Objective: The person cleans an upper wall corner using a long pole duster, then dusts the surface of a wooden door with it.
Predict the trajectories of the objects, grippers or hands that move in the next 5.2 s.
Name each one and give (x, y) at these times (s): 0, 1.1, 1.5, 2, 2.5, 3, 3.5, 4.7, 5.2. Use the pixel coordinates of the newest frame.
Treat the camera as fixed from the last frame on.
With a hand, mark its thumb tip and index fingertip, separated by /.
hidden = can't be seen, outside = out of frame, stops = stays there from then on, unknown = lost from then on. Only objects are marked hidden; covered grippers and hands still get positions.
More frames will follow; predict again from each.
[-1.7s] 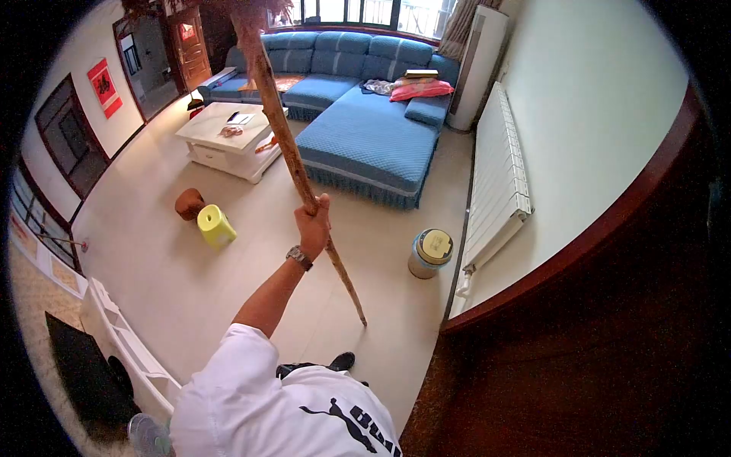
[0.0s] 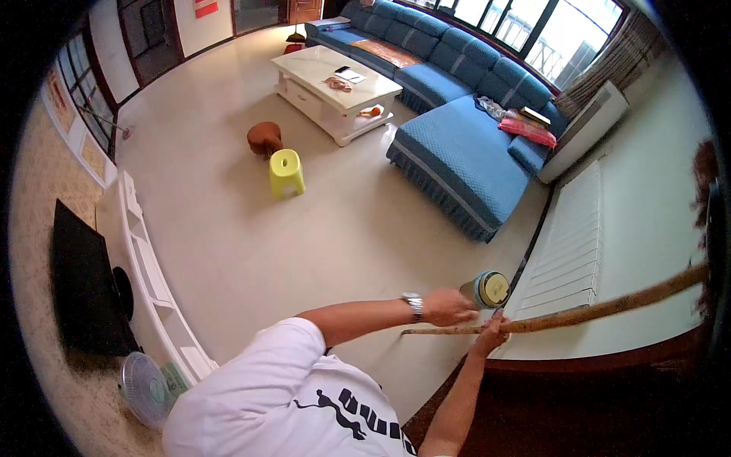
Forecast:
long wooden-handled mop duster: (520, 326) (499, 400) (499, 399) (500, 401) (502, 402) (506, 403) (508, 402) (514, 410) (519, 403)
left hand: (470, 321)/(457, 314) (391, 295)/(389, 293) (388, 299)/(385, 295) (352, 362)/(353, 345) (353, 361)/(337, 362) (350, 369)/(348, 362) (382, 386)/(383, 386) (421, 431)/(418, 429) (421, 376)/(422, 370)
right hand: (501, 313)/(495, 321) (504, 381)/(493, 389) (503, 383)/(492, 390) (503, 380)/(491, 388) (504, 382)/(494, 389) (508, 382)/(497, 389) (510, 383)/(500, 390) (516, 391)/(508, 398) (522, 385)/(512, 390)

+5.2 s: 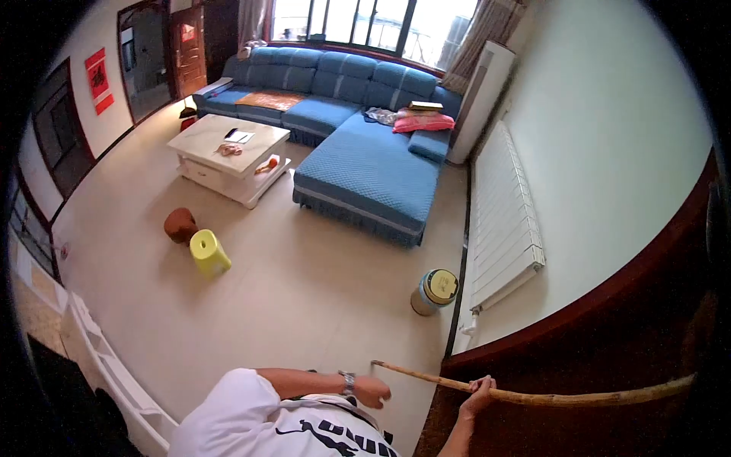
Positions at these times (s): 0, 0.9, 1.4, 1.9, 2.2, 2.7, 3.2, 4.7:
long wooden-handled mop duster: (496, 394) (485, 392) (535, 382) (579, 336) (595, 316) (567, 339) (541, 357) (548, 419)
left hand: (379, 408)/(378, 401) (321, 360)/(326, 333) (327, 354)/(326, 340) (342, 353)/(332, 351) (378, 356)/(367, 356) unknown
right hand: (491, 376)/(483, 385) (480, 366)/(461, 380) (533, 368)/(515, 382) (644, 300)/(638, 307) (636, 287)/(633, 292) unknown

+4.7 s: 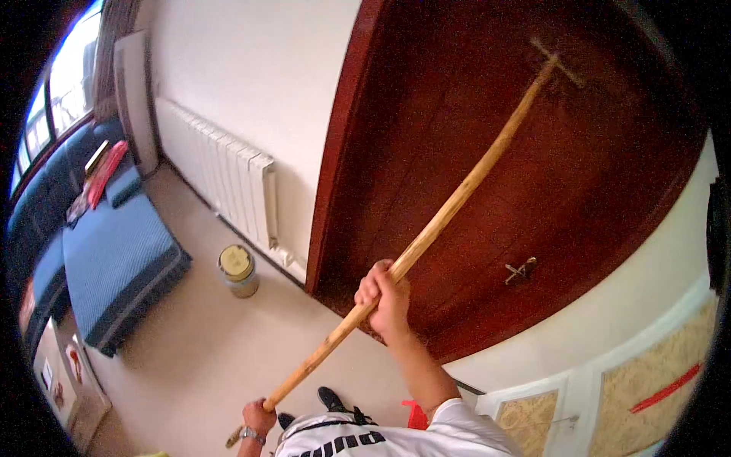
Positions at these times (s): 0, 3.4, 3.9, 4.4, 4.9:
long wooden-handled mop duster: (405, 260) hidden hidden (274, 63) (249, 58)

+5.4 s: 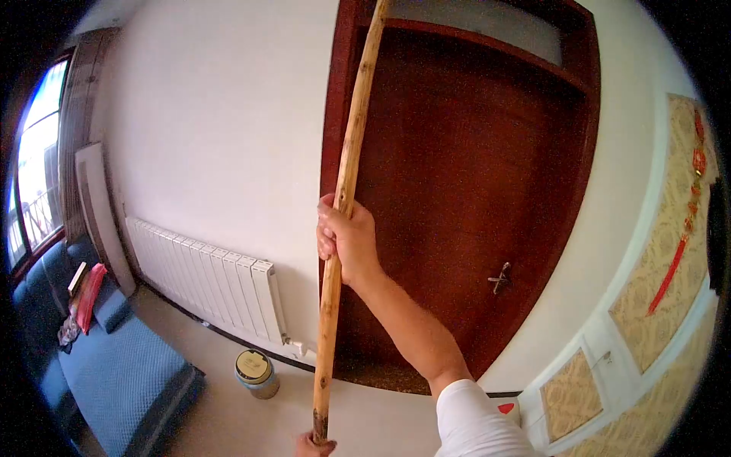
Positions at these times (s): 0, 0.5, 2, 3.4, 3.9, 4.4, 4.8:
long wooden-handled mop duster: (349, 166) (474, 168) (546, 233) hidden hidden hidden (527, 199)
left hand: (333, 440)/(326, 447) (397, 431)/(395, 432) (412, 441)/(407, 443) unknown
right hand: (322, 208)/(324, 208) (468, 218)/(462, 210) (526, 262)/(530, 258) unknown

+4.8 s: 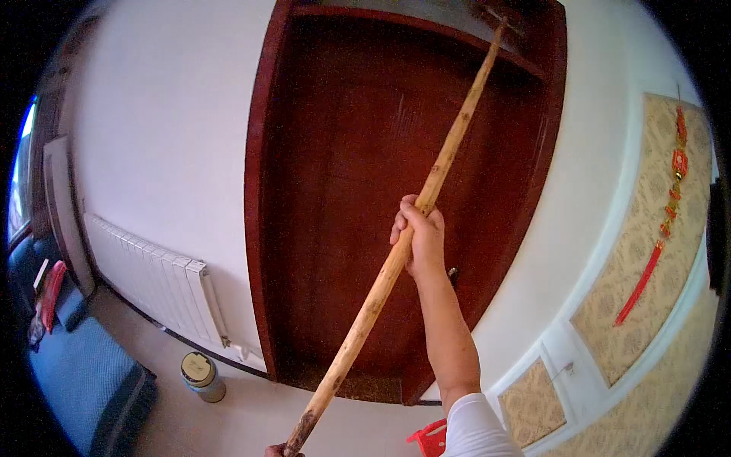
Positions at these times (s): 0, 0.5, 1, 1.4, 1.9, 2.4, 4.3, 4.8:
long wooden-handled mop duster: (432, 189) (409, 176) (377, 135) (293, 84) (175, 85) (154, 101) hidden hidden
left hand: (303, 456)/outside (271, 456)/outside (194, 404)/(189, 409) (132, 386)/(128, 389) (93, 392)/(90, 396) (90, 404)/(92, 414) unknown
right hand: (405, 203)/(404, 203) (377, 206)/(373, 203) (368, 136)/(337, 141) (289, 82)/(269, 94) (179, 83)/(168, 96) (136, 102)/(128, 118) unknown

